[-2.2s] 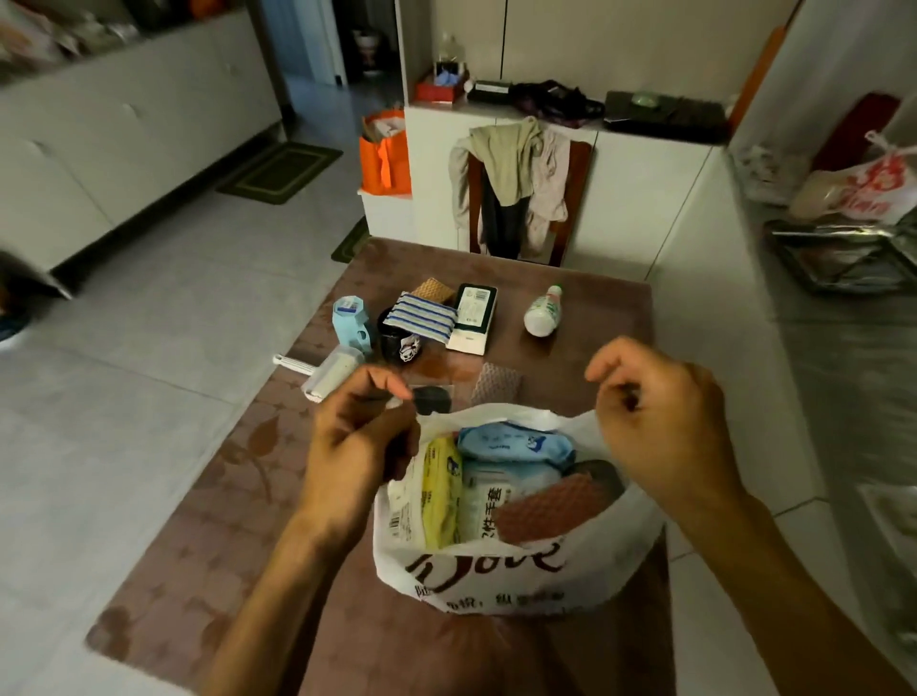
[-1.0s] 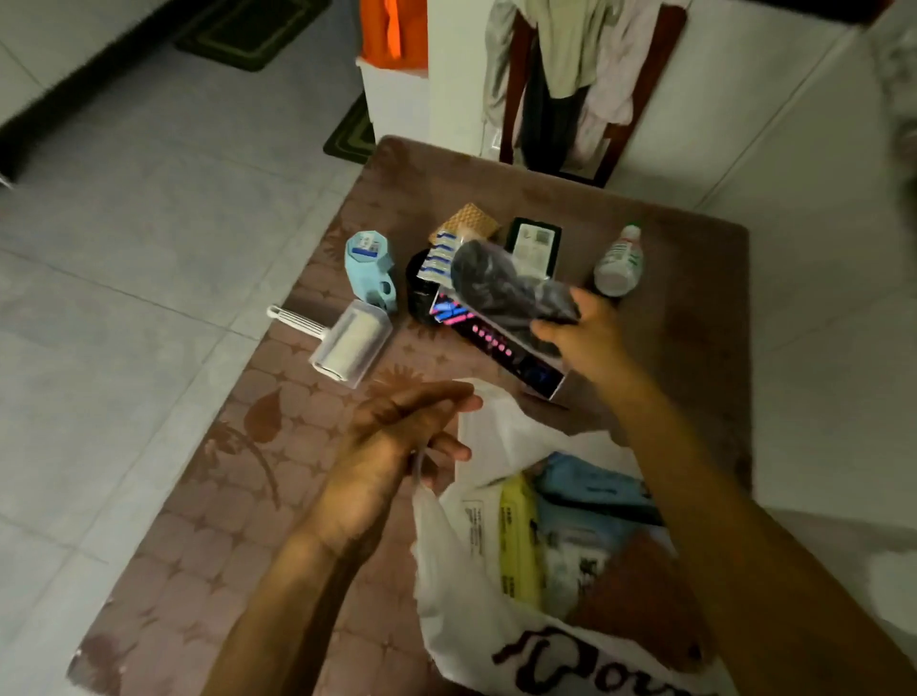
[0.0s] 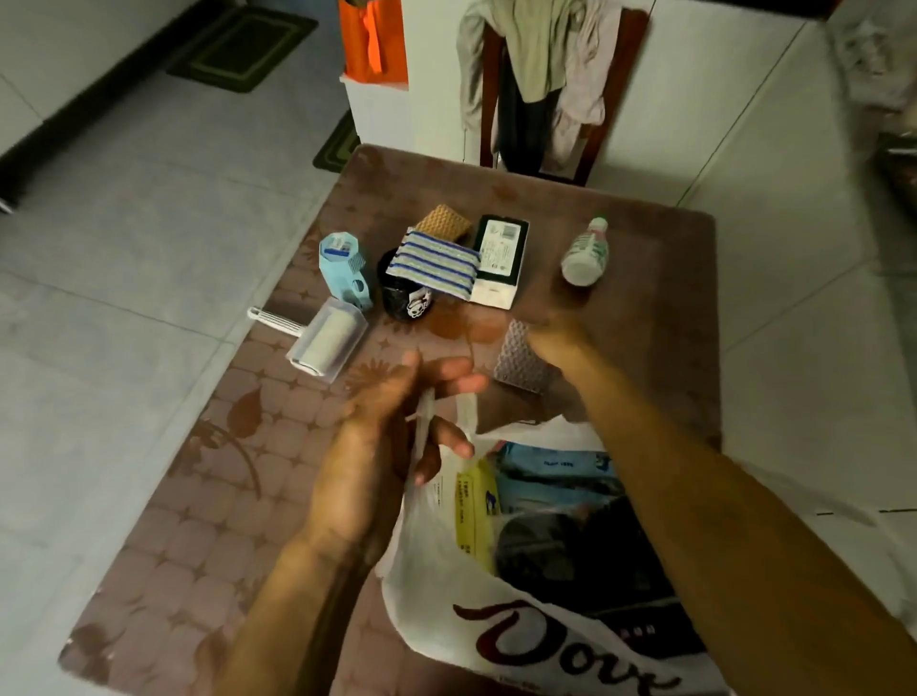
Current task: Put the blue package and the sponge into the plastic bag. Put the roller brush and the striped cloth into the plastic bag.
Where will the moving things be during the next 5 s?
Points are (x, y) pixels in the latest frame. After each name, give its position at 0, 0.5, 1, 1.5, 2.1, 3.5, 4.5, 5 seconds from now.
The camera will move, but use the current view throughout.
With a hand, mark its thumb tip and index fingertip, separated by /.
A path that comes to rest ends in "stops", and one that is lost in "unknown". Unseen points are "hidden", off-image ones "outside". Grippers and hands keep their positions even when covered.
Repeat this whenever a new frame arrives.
white Dove plastic bag: (552, 581) (538, 571) (580, 616) (494, 539) (494, 539) (567, 573) (562, 533) (562, 533)
gray mesh sponge: (524, 356) (526, 293) (587, 545) (598, 559) stops
white lint roller brush: (325, 339) (325, 339) (325, 339) (327, 328) (349, 304) (479, 534) (492, 547) (499, 554)
blue and white striped cloth: (434, 263) (434, 263) (434, 263) (434, 263) (434, 263) (434, 263) (423, 249) (581, 293)
black roll with panda label: (404, 291) (404, 291) (404, 291) (404, 291) (404, 291) (404, 291) (409, 276) (409, 313)
left hand: (412, 366)/(471, 377) (409, 386)/(451, 380) (418, 498)/(447, 447) (330, 355)/(315, 337) (319, 319)/(334, 284) (416, 480)/(461, 512) (405, 287)/(389, 244) (421, 319)/(394, 277)
right hand: (519, 329)/(530, 331) (541, 316)/(544, 305) (620, 495)/(606, 463) (403, 346)/(393, 341) (464, 356)/(470, 275) (531, 575)/(515, 519) (449, 269)/(450, 239) (593, 329)/(612, 299)

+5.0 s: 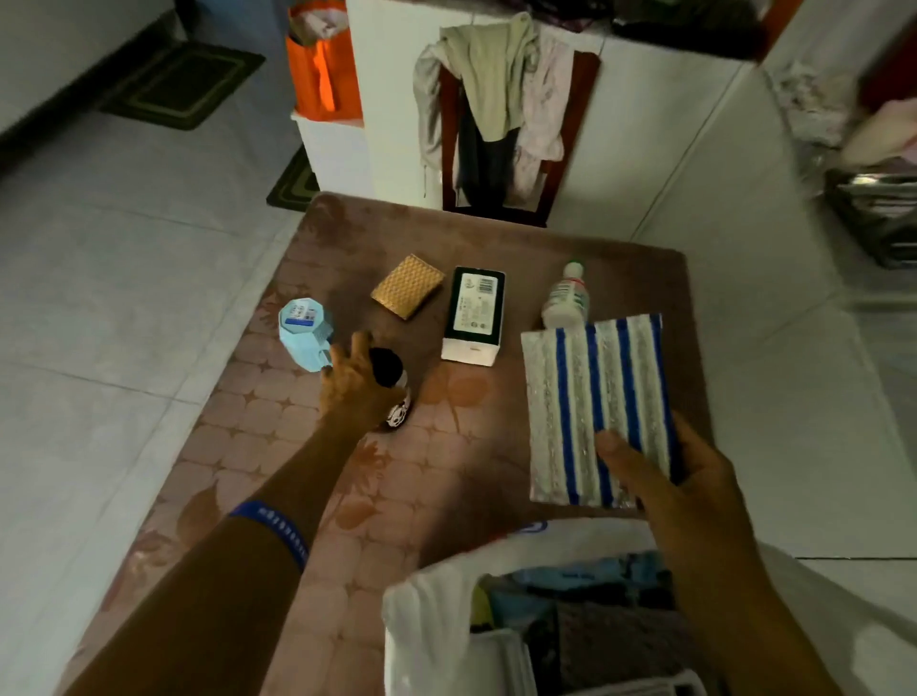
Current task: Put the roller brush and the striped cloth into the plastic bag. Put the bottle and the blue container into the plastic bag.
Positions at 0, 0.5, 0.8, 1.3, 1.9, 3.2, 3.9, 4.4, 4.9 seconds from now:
white Dove plastic bag: (559, 617) (559, 617) (559, 617) (559, 657) (577, 640) (544, 570) (599, 686) outside (580, 657)
blue and white striped cloth: (599, 412) (597, 629) (524, 623) (520, 588) stops
black roll with panda label: (384, 387) (341, 474) (350, 517) (755, 686) (643, 551) hidden (617, 536) stops
white bottle with green cap: (566, 299) (566, 299) (566, 299) (566, 299) (566, 299) (559, 302) (723, 564) outside outside
left hand: (398, 393)/(365, 348) (310, 464)/(286, 434) (286, 573)/(345, 458) outside/(743, 650) (659, 587)/(634, 520) (438, 452)/(428, 370) outside outside outside
right hand: (611, 446)/(626, 404) (658, 683)/(630, 625) (578, 683)/(563, 591) outside outside/(905, 673) (538, 304)/(585, 295) outside/(730, 533) outside/(672, 657) outside/(615, 610)

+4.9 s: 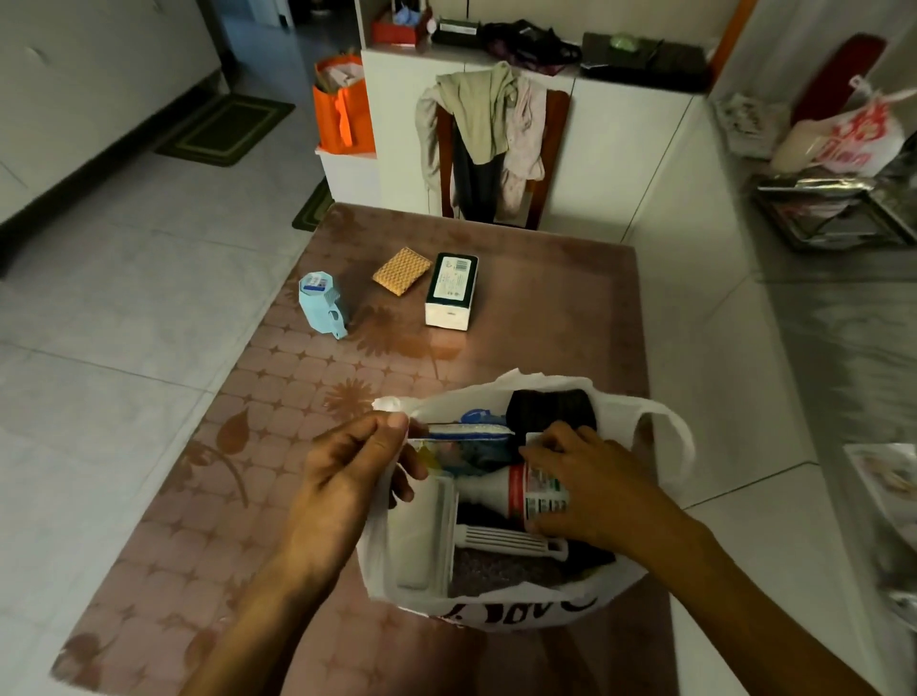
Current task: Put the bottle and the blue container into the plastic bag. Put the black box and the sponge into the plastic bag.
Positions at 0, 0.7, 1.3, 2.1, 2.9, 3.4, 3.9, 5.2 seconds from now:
white Dove plastic bag: (513, 517) (497, 501) (497, 501) (497, 501) (497, 501) (497, 501) (497, 501) (489, 508)
white bottle with green cap: (516, 492) hidden hidden (550, 467) stops
light blue container: (322, 304) (326, 291) (354, 312) (529, 482) (598, 553) (584, 546) (586, 528) (575, 486)
dark green-black tissue box: (451, 290) (449, 285) (474, 328) (628, 291) (587, 345) (528, 438) (516, 424) (453, 340)
left hand: (397, 423)/(431, 445) (348, 292)/(327, 269) (367, 297)/(342, 272) (529, 521)/(535, 432) (571, 581)/(575, 499) (564, 580)/(543, 487) (556, 564)/(543, 470) (444, 310)/(447, 304)
right hand: (524, 516)/(514, 436) (419, 270)/(454, 247) (453, 303)/(491, 299) (686, 330)/(639, 312) (636, 416)/(614, 331) (567, 471)/(509, 405) (629, 475)/(628, 470) (605, 363)/(585, 381)

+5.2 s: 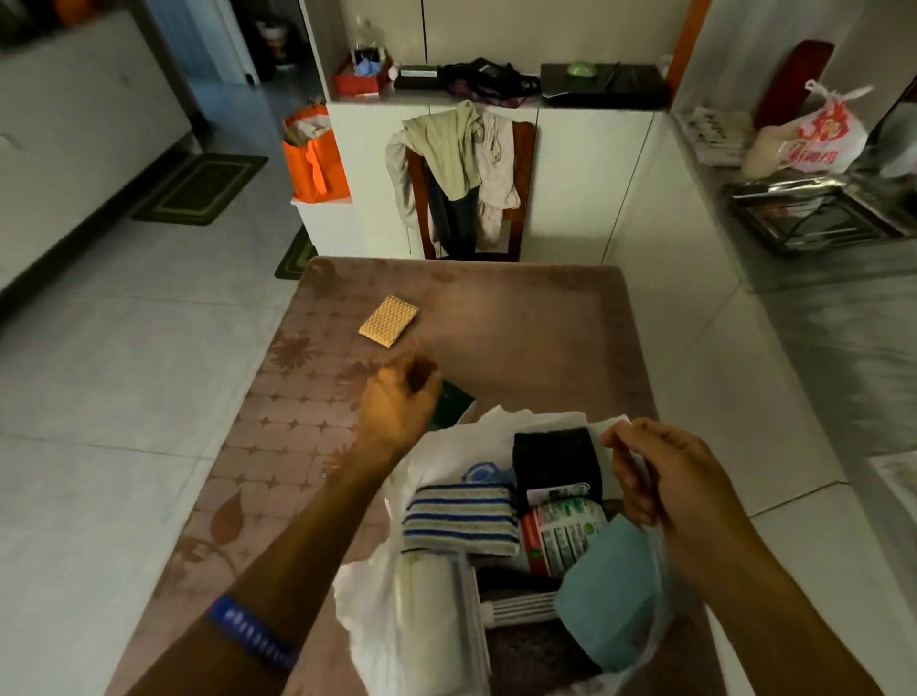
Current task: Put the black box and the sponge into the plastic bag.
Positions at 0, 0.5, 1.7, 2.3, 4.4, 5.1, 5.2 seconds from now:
white Dove plastic bag: (509, 567) (525, 568) (508, 562) (497, 518) (488, 504) (463, 518) (448, 489)
dark green-black tissue box: (449, 405) (446, 413) (545, 503) (513, 487) (470, 470) stops
yellow woven sponge: (388, 320) (388, 320) (388, 320) (388, 320) (447, 425) (385, 286) (385, 286)
left hand: (435, 374)/(437, 367) (446, 426)/(436, 373) (345, 422)/(383, 428) (359, 415)/(392, 440) (420, 482)/(394, 433) (340, 368)/(368, 380) (324, 325)/(352, 334)
right hand: (616, 427)/(598, 450) (667, 432)/(637, 451) (711, 412)/(698, 432) (532, 514)/(488, 409) (470, 421)/(448, 415) (612, 374)/(615, 355) (615, 319)/(631, 299)

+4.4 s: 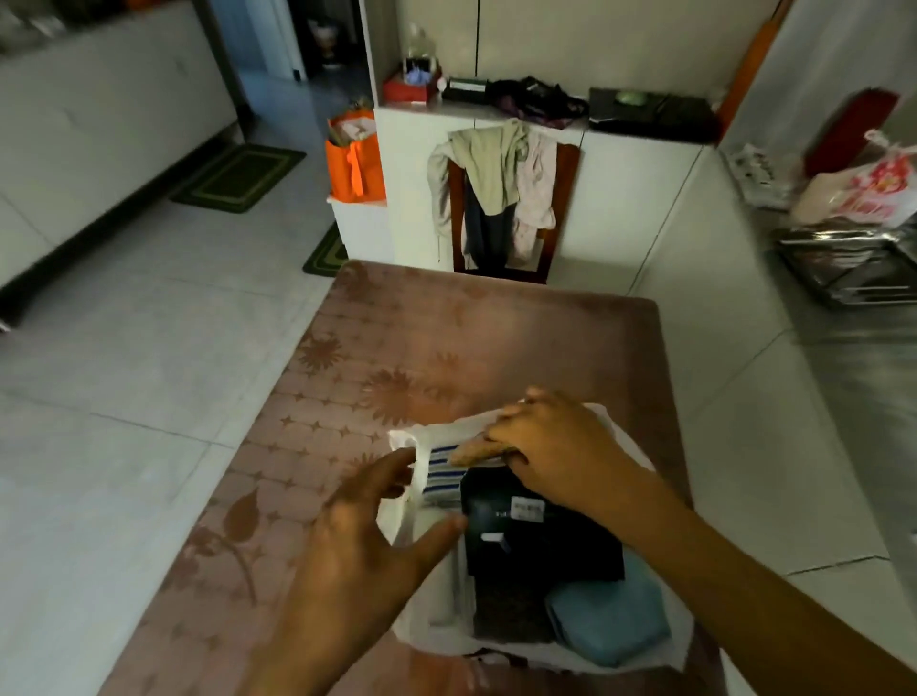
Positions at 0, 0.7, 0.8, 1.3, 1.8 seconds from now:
white Dove plastic bag: (533, 552) (506, 563) (495, 532) (476, 411) (476, 406)
yellow woven sponge: (480, 453) (438, 310) stops
left hand: (462, 519)/(442, 466) (391, 391)/(417, 406) (379, 346)/(405, 357) (388, 279)/(406, 286) (399, 266)/(399, 275)
right hand: (509, 455)/(485, 445) (670, 430)/(677, 412) (680, 375)/(703, 358) (614, 316)/(617, 307) (588, 324)/(600, 306)

